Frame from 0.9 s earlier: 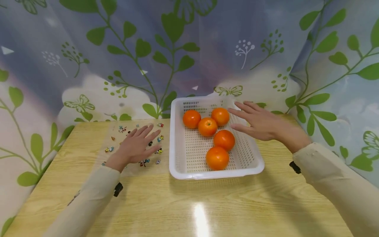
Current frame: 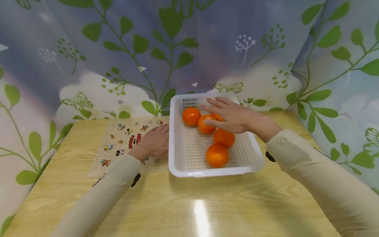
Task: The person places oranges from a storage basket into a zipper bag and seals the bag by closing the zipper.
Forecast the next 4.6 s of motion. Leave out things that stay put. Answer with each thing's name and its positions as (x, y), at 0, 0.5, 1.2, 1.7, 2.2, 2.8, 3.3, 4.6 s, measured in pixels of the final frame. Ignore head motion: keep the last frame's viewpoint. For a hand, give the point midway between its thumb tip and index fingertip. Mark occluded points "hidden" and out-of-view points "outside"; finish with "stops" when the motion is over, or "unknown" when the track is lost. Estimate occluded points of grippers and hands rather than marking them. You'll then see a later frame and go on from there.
left hand: (178, 135) (180, 141) (180, 142) (173, 138) (171, 136) (171, 138) (162, 134) (145, 121)

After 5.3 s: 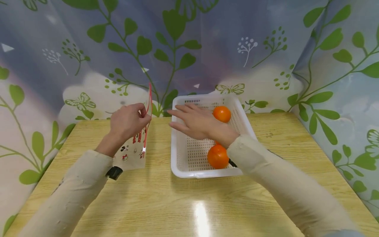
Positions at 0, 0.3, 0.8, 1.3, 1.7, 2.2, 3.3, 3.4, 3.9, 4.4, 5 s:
clear cartoon-print zipper bag: (133, 144) (135, 143) (137, 146) (139, 146) (140, 147) (141, 147) (139, 136) (138, 136) (139, 138) (131, 139) (131, 141)
left hand: (147, 118) (148, 118) (152, 120) (154, 120) (155, 122) (154, 123) (126, 113) (121, 111) (129, 112) (129, 115) (131, 117)
right hand: (170, 117) (164, 115) (160, 116) (160, 119) (162, 122) (165, 124) (176, 124) (178, 124) (175, 123) (198, 125) (212, 133)

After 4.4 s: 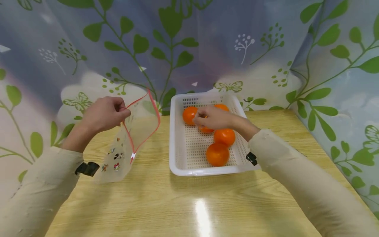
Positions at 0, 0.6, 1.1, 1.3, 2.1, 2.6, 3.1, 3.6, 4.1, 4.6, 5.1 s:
clear cartoon-print zipper bag: (129, 138) (129, 140) (129, 141) (129, 141) (131, 142) (133, 141) (137, 140) (137, 142) (138, 143) (139, 143) (141, 144)
orange: (217, 155) (217, 155) (217, 155) (217, 155) (213, 154) (211, 155) (212, 156) (206, 150) (192, 130) (177, 119) (163, 123)
left hand: (127, 115) (129, 116) (129, 119) (131, 119) (134, 121) (137, 119) (139, 118) (140, 121) (141, 122) (142, 121) (144, 121)
right hand: (196, 123) (210, 132) (217, 134) (213, 138) (213, 155) (211, 154) (212, 156) (206, 147) (195, 128) (179, 117) (166, 120)

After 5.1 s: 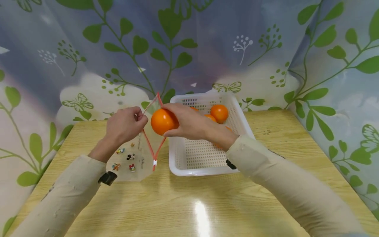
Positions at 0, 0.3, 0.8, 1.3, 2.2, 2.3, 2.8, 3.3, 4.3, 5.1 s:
clear cartoon-print zipper bag: (141, 144) (141, 146) (143, 146) (142, 147) (141, 146) (141, 147) (142, 144) (144, 145) (145, 133) (146, 139)
orange: (163, 122) (162, 127) (165, 130) (165, 130) (165, 131) (164, 132) (163, 133) (153, 149) (144, 147) (141, 150)
left hand: (144, 121) (145, 122) (148, 122) (145, 122) (146, 119) (146, 119) (144, 114) (146, 115) (128, 104) (136, 112)
right hand: (165, 120) (163, 126) (166, 129) (165, 130) (164, 127) (163, 128) (162, 131) (163, 132) (218, 138) (218, 134)

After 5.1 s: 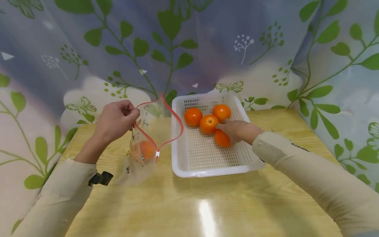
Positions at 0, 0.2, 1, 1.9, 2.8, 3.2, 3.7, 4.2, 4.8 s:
clear cartoon-print zipper bag: (148, 140) (148, 143) (147, 144) (147, 149) (146, 152) (146, 150) (147, 148) (146, 143) (144, 140)
orange: (143, 151) (144, 152) (143, 153) (143, 154) (143, 155) (143, 156) (142, 157) (140, 158) (137, 157)
orange: (223, 138) (222, 138) (206, 121) (167, 134) (156, 129) (155, 139) (155, 140) (154, 142) (151, 143)
left hand: (138, 114) (140, 118) (142, 121) (146, 123) (148, 124) (148, 123) (145, 119) (137, 114) (129, 109)
right hand: (221, 134) (221, 136) (206, 122) (167, 131) (166, 128) (169, 124) (200, 117) (209, 123) (208, 124)

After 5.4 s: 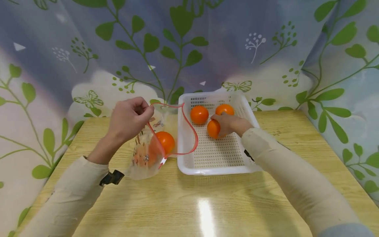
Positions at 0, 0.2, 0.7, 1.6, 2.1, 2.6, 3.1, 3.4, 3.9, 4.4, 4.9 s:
orange: (214, 128) (215, 129) (214, 121) (187, 117) (179, 116) (176, 125) (178, 132) (170, 139) (158, 154) stops
left hand: (152, 112) (153, 112) (157, 112) (155, 104) (155, 100) (161, 106) (161, 107) (162, 108) (165, 110) (166, 114) (166, 115)
right hand: (214, 127) (214, 127) (212, 120) (186, 116) (180, 114) (176, 125) (177, 131) (175, 131) (188, 128) (209, 116) (221, 108)

